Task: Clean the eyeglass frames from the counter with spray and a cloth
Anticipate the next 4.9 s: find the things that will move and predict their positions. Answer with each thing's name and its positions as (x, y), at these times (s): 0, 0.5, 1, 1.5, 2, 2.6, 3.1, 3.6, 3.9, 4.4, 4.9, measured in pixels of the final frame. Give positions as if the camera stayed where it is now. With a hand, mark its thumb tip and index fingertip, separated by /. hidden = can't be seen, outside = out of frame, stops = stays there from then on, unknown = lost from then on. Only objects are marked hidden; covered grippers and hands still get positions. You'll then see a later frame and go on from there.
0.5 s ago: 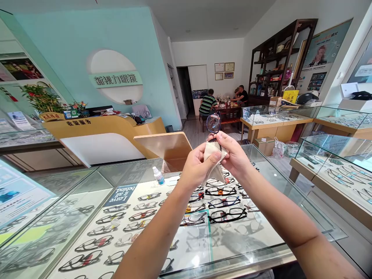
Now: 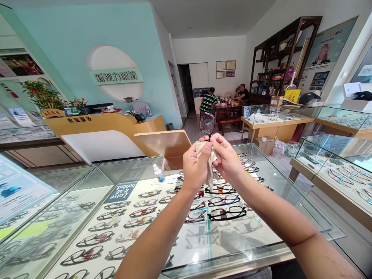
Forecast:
dark blue patterned eyeglasses: (208, 136) (203, 132) (212, 133) (211, 133) (209, 134) (210, 134) (210, 135) (200, 147) (197, 151) (198, 154) (204, 149)
beige cleaning cloth: (206, 159) (203, 158) (209, 149) (208, 154) (208, 155) (207, 164) (206, 164) (189, 157) (189, 159) (191, 156) (195, 151)
left hand: (211, 142)/(211, 143) (207, 138)/(208, 145) (217, 146)/(215, 146) (216, 146)/(211, 141) (218, 146)/(213, 145) (213, 146)/(214, 147) (203, 138)/(209, 144) (176, 127)/(187, 135) (182, 129)/(189, 140) (193, 134)/(181, 143) (203, 141)/(194, 135)
right hand: (211, 138)/(212, 144) (211, 137)/(205, 135) (215, 133)/(212, 136) (215, 134)/(211, 135) (211, 136)/(208, 137) (212, 136)/(209, 135) (210, 137)/(209, 138) (202, 150)/(200, 152) (196, 155)/(197, 159) (196, 152)/(196, 155) (203, 146)/(202, 149)

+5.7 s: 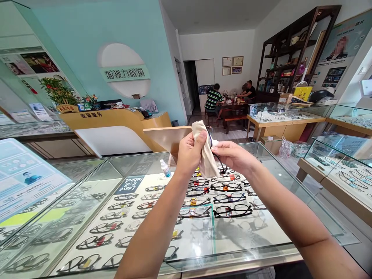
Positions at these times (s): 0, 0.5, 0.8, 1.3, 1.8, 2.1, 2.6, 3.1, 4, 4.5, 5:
dark blue patterned eyeglasses: (212, 147) (215, 151) (216, 151) (213, 149) (221, 140) (222, 136) (224, 135) (227, 146) (202, 125) (211, 121) (214, 120)
beige cleaning cloth: (205, 152) (204, 153) (204, 155) (204, 153) (200, 147) (202, 148) (192, 141) (198, 146) (161, 146) (172, 142) (176, 139)
left hand: (208, 131)/(205, 142) (217, 144)/(211, 140) (208, 135)/(206, 143) (206, 130)/(205, 142) (192, 123)/(199, 134) (197, 126)/(204, 138) (195, 128)/(200, 134) (222, 152)/(210, 124) (197, 134)/(163, 114) (199, 134)/(180, 113) (198, 133)/(184, 113)
right hand: (211, 149)/(208, 153) (215, 148)/(213, 154) (217, 147)/(215, 154) (214, 148)/(211, 155) (223, 137)/(219, 143) (224, 134)/(220, 138) (227, 130)/(225, 140) (226, 140)/(230, 152) (234, 141)/(246, 118) (241, 132)/(247, 118) (239, 130)/(244, 118)

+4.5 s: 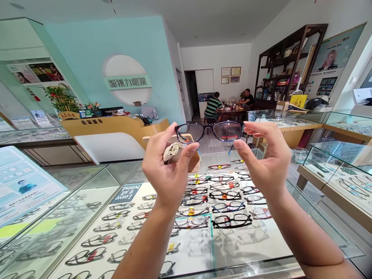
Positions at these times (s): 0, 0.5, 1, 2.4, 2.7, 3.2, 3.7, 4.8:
beige cleaning cloth: (171, 152) (176, 148) (181, 147) (180, 150) (182, 151) (183, 155) (182, 152) (179, 152)
left hand: (197, 143)/(179, 124) (196, 142)/(184, 124) (201, 143)/(188, 125) (201, 141)/(183, 121) (202, 142)/(181, 124) (204, 144)/(178, 127) (201, 141)/(179, 127) (201, 139)/(179, 123)
right hand: (237, 141)/(242, 128) (236, 139)/(240, 128) (239, 139)/(246, 126) (235, 141)/(241, 127) (232, 145)/(240, 128) (232, 141)/(235, 128) (231, 143)/(231, 127) (232, 148)/(230, 125)

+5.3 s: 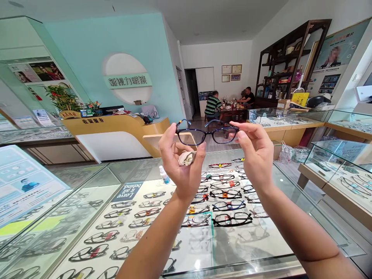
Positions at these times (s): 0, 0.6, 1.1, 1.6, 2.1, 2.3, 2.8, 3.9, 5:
dark blue patterned eyeglasses: (209, 134) (209, 135) (208, 137) (205, 136) (209, 145) (210, 146) (240, 155) (256, 179) hidden
beige cleaning cloth: (187, 159) (189, 156) (183, 158) (180, 155) (205, 183) (205, 185) (185, 145) (196, 150) (198, 151)
left hand: (206, 145)/(176, 127) (209, 144)/(181, 127) (206, 144)/(177, 130) (201, 140)/(176, 130) (211, 141)/(209, 153) (217, 148)/(212, 158) (198, 137)/(194, 143) (208, 143)/(205, 149) (211, 143)/(207, 153)
right hand: (238, 132)/(236, 127) (239, 130)/(239, 129) (236, 132)/(235, 133) (221, 142)/(221, 138) (218, 156)/(211, 152) (218, 157)/(212, 156) (244, 162)/(243, 161) (257, 183)/(256, 185) unknown

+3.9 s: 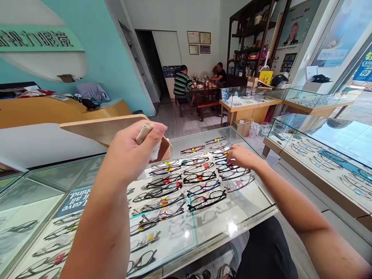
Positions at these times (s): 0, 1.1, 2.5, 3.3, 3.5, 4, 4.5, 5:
beige cleaning cloth: (149, 138) (150, 139) (116, 146) (136, 138) (139, 135) (153, 139) (113, 142) (115, 137)
black round eyeglasses with yellow tag: hidden hidden (175, 127) (160, 126) (164, 130) (160, 165) (160, 151) (179, 124)
left hand: (164, 126)/(164, 135) (167, 126)/(165, 140) (144, 141)/(139, 153) (161, 128)/(158, 132) (161, 129)/(159, 138) (170, 145)/(163, 153) (125, 119)/(129, 125) (128, 117)/(134, 126)

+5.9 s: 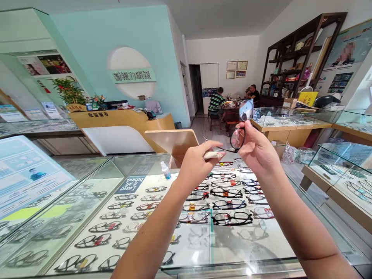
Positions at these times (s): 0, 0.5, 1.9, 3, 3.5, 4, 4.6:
beige cleaning cloth: (213, 155) (151, 180) hidden hidden (157, 195) stops
black round eyeglasses with yellow tag: (242, 125) (253, 120) (218, 144) (225, 136) (229, 135) (230, 134) (233, 134)
small spray bottle: (166, 170) (166, 170) (193, 148) (159, 133) (146, 157) (152, 164) (153, 169)
left hand: (223, 154)/(222, 147) (153, 164)/(150, 164) (187, 129)/(198, 155) (161, 126)/(165, 133) (153, 151)/(150, 152) (157, 156)/(153, 157) (159, 146)/(158, 150)
right hand: (246, 121)/(243, 124) (257, 116)/(253, 121) (217, 141)/(221, 148) (228, 133)/(227, 137) (232, 132)/(233, 135) (232, 131)/(233, 134) (236, 132)/(238, 136)

